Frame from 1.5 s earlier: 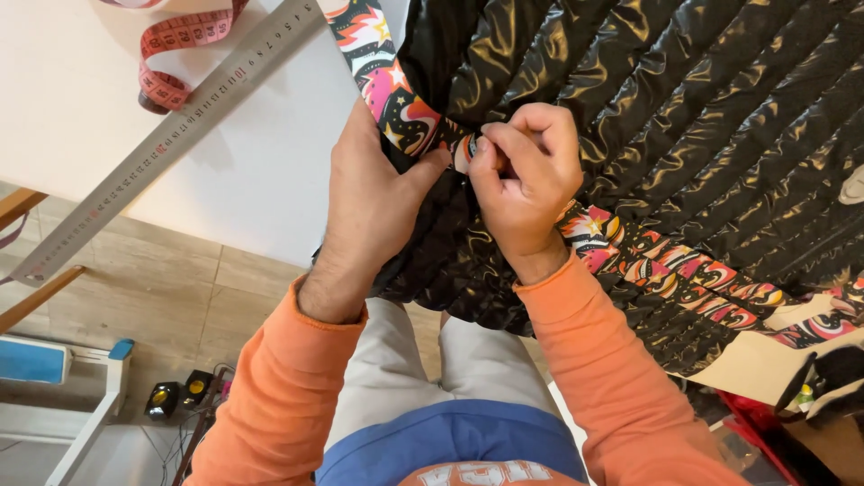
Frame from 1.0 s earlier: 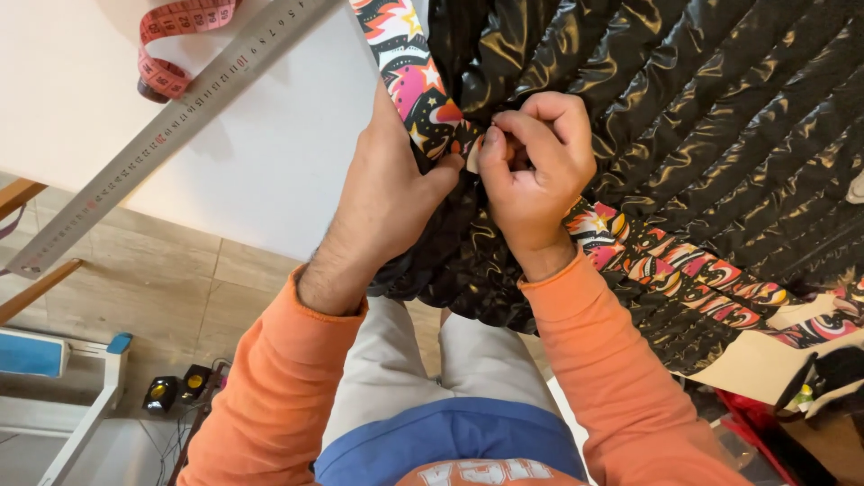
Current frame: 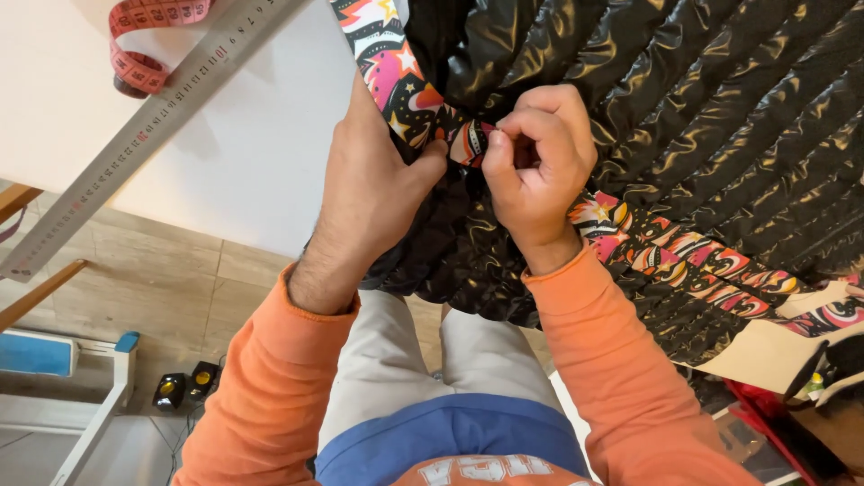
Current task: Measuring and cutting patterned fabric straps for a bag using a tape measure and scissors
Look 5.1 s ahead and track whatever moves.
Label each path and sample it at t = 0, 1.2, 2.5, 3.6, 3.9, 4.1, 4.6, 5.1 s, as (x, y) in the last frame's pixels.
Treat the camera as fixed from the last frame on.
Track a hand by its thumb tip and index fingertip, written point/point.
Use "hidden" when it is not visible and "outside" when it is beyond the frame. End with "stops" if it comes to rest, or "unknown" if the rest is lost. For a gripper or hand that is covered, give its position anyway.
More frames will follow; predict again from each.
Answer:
colorful patterned fabric strap: (443, 131) (445, 129) (450, 129) (535, 200) (513, 191) (521, 188) (525, 195) (522, 197)
black quilted bag panel: (648, 135) (651, 135) (638, 142) (761, 123) stops
left hand: (434, 145)/(406, 78) (441, 143)/(418, 91) (449, 129)/(437, 105) (362, 129)/(328, 138) (314, 102)/(256, 88) (284, 82)/(213, 60) (215, 3)/outside outside
right hand: (502, 126)/(502, 132) (493, 110)/(488, 109) (493, 123)/(486, 124) (490, 359)/(481, 362) (502, 373)/(495, 375) (500, 384)/(493, 382) (555, 385)/(548, 375) (555, 401)/(543, 391)

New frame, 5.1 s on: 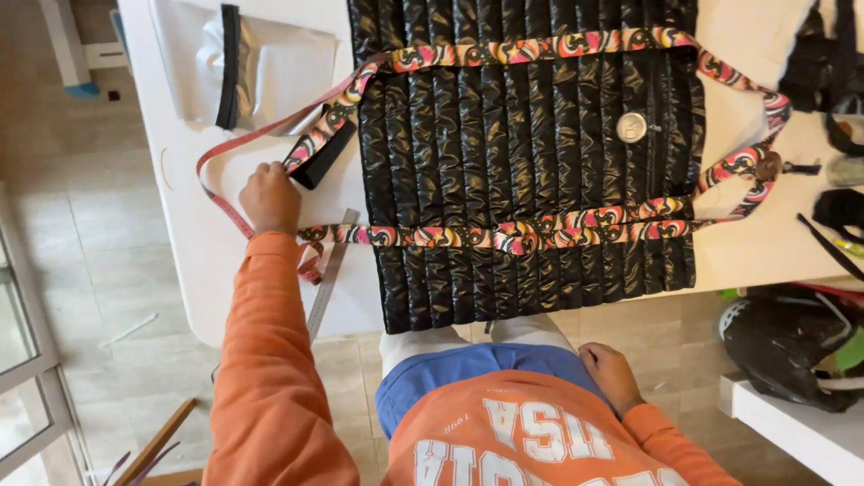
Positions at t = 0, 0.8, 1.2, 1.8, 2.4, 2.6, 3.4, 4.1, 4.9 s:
colorful patterned fabric strap: (466, 238) (478, 238) (497, 238) (521, 227) (500, 234) (495, 236) (502, 235) (519, 235) (512, 235)
left hand: (293, 176)/(279, 174) (425, 262)/(425, 244) (503, 270)/(499, 249) (535, 294)/(519, 260) (516, 272)/(506, 255) (516, 266)/(507, 248) (509, 283)/(496, 244) (505, 228)/(506, 224) (498, 247)/(496, 245)
right hand: (582, 347)/(578, 348) (611, 350)/(606, 347) (634, 305)/(631, 297) (599, 220)/(600, 199) (585, 220)/(592, 205) (556, 248)/(553, 228) (572, 226)/(574, 216) (579, 231)/(579, 218) (592, 267)/(591, 255)

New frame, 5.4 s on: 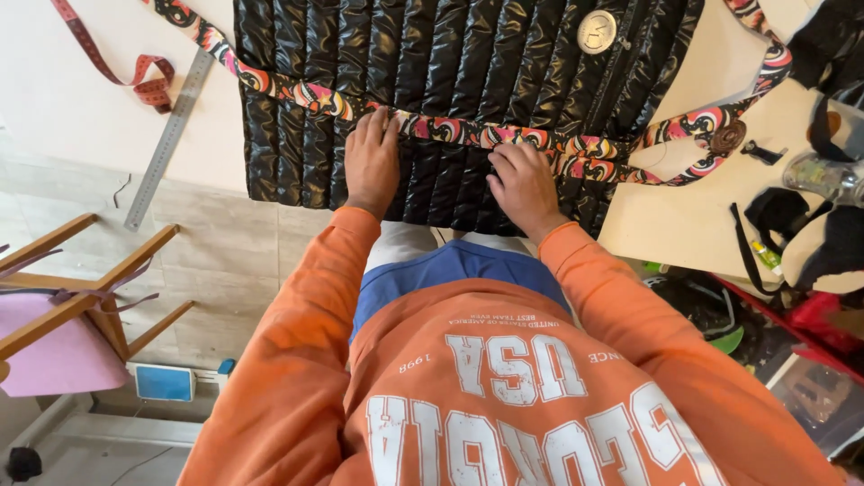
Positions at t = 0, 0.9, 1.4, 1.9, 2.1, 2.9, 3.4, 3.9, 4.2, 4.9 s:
colorful patterned fabric strap: (408, 124) (388, 118) (408, 121) (408, 121) (408, 121) (421, 124) (422, 122) (407, 119) stops
left hand: (392, 133)/(394, 120) (397, 171)/(375, 113) (407, 163)/(381, 108) (411, 167)/(394, 115) (414, 165)/(404, 123) (422, 176)/(413, 126) (422, 177)/(413, 126) (412, 191)/(400, 166) (452, 190)/(454, 170) (486, 221)/(490, 204)
right hand: (488, 177)/(490, 157) (487, 172)/(488, 149) (443, 182)/(433, 157) (421, 171)/(409, 152) (419, 171)/(409, 151) (525, 166)/(536, 140) (538, 153)/(543, 143) (522, 192)/(522, 178) (503, 238)/(500, 235) (746, 271)/(759, 272)

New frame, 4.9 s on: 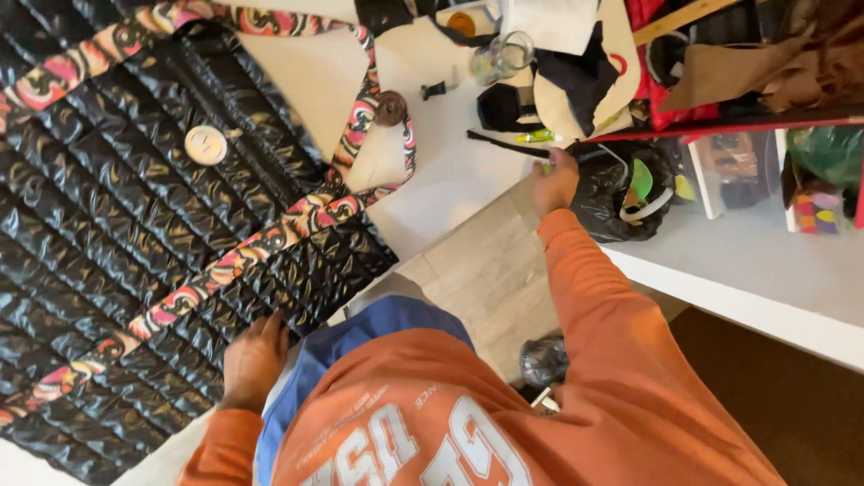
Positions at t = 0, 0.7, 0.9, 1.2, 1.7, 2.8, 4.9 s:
black and cream fabric piece: (574, 88) (574, 74) (585, 77) (588, 69) (604, 66) (560, 106) (557, 124)
left hand: (287, 330)/(280, 314) (291, 347)/(284, 332) (290, 348)/(284, 346) (284, 371)/(281, 371) (291, 376)/(284, 360) (298, 349)/(292, 334) (298, 334)/(292, 325)
right hand: (536, 163)/(545, 155) (533, 91)/(573, 79) (525, 74)/(595, 50) (546, 73)/(580, 50) (611, 80)/(611, 85) (608, 56)/(604, 48) unknown

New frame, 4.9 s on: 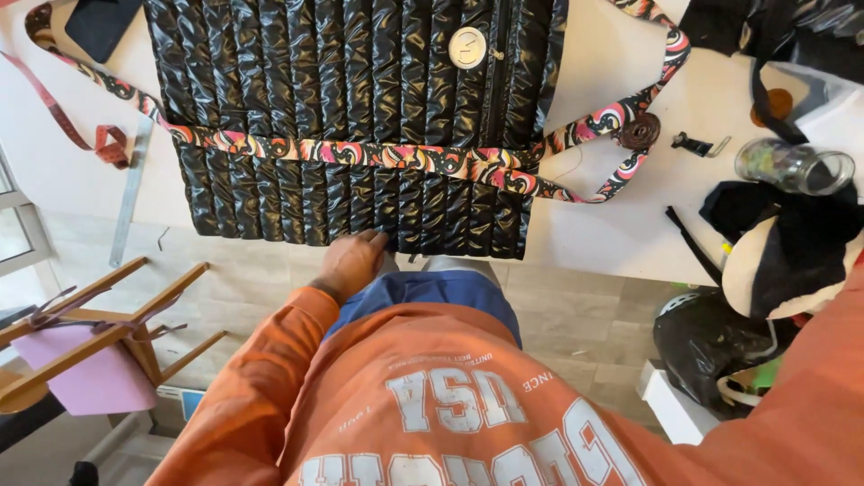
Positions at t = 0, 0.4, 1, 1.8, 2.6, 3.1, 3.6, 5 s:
colorful patterned fabric strap: (308, 150) (308, 150) (291, 166) (308, 167) (357, 205) (350, 202) (347, 201) (343, 200)
red and black thread snips: hidden hidden (569, 241) (446, 267) (434, 247) (431, 235) stops
left hand: (382, 254)/(383, 243) (409, 187)/(422, 167) (393, 190)/(396, 185) (313, 157)/(313, 158) (417, 197)/(421, 199) (412, 203)/(407, 209) (409, 204)/(403, 211) (402, 208)/(395, 214)

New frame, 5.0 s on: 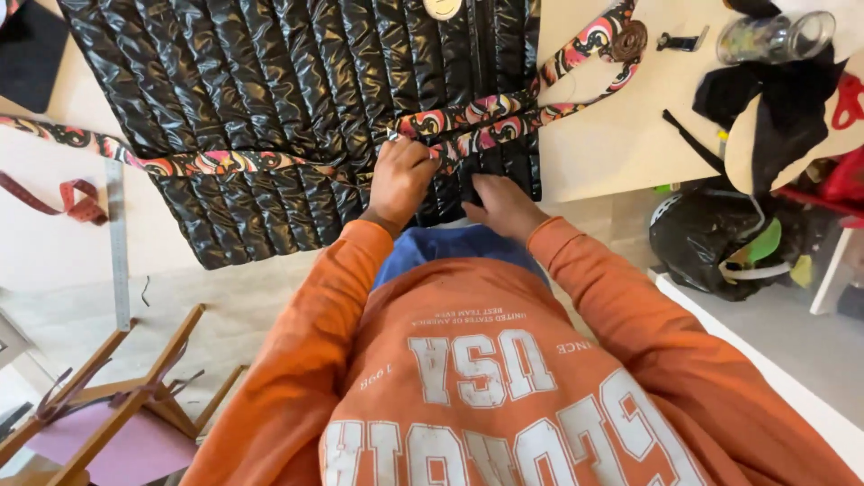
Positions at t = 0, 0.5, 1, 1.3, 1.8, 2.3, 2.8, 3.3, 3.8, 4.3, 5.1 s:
colorful patterned fabric strap: (378, 165) (376, 171) (378, 172) (379, 173) (380, 173) (380, 173) (380, 173) (380, 173) (380, 172) (380, 172) (356, 160)
red and black thread snips: (468, 182) (469, 180) (462, 193) (463, 194) (467, 193) (466, 190) (470, 188) (462, 197) (463, 195) (467, 191) (508, 193)
left hand: (442, 155)/(435, 164) (438, 156)/(435, 167) (439, 157)/(437, 169) (440, 158)/(437, 169) (441, 159)/(436, 171) (440, 160)/(436, 173) (440, 162)/(437, 173) (439, 160)/(436, 173) (438, 160)/(436, 171) (437, 157)/(435, 169) (403, 137)/(394, 140)
right hand: (461, 202)/(476, 196) (463, 206)/(477, 194) (459, 212)/(472, 205) (461, 211)/(474, 208) (463, 210)/(476, 204) (462, 214)/(475, 200) (462, 211)/(478, 199) (458, 216)/(470, 207) (460, 212)/(474, 204) (461, 211)/(475, 200) (481, 209)/(511, 210)

